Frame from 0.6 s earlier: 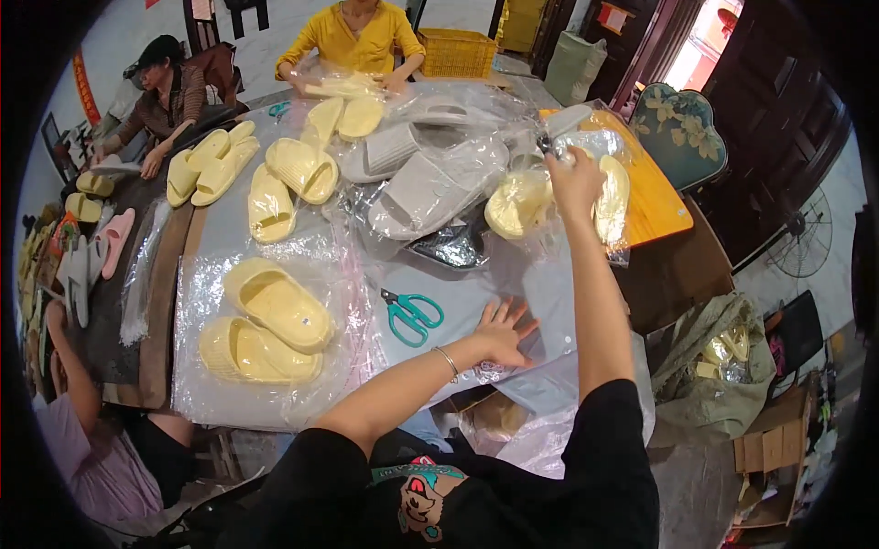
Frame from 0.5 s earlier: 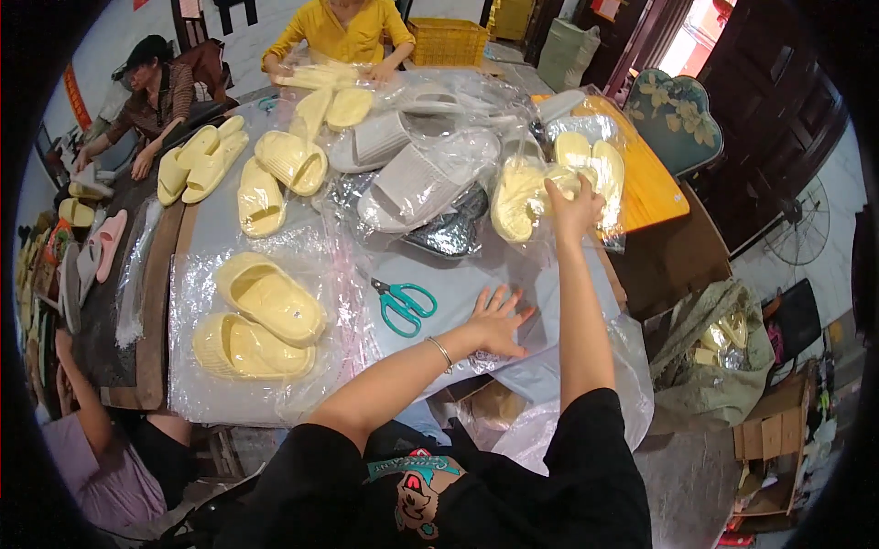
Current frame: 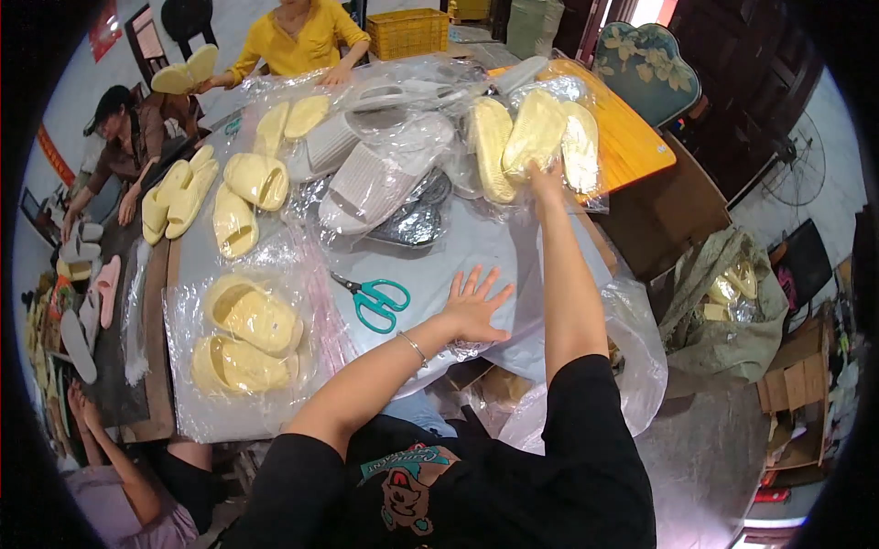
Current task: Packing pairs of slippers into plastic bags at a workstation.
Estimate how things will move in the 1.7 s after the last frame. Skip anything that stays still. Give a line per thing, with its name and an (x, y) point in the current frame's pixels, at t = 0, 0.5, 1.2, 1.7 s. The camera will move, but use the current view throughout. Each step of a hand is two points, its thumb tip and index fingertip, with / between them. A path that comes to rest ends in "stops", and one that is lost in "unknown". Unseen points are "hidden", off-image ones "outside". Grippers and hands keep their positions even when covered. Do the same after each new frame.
bagged pair of yellow slippers: (518, 141) (502, 156) stops
large translucent plastic sack: (597, 371) (583, 390) (566, 382) (555, 381)
left hand: (506, 342)/(509, 287) (536, 288)/(542, 263) (544, 296)/(557, 270) (539, 301)/(555, 272)
right hand: (539, 158)/(563, 152) (629, 265)/(628, 263) (503, 389)/(501, 392) (560, 347)/(558, 345)

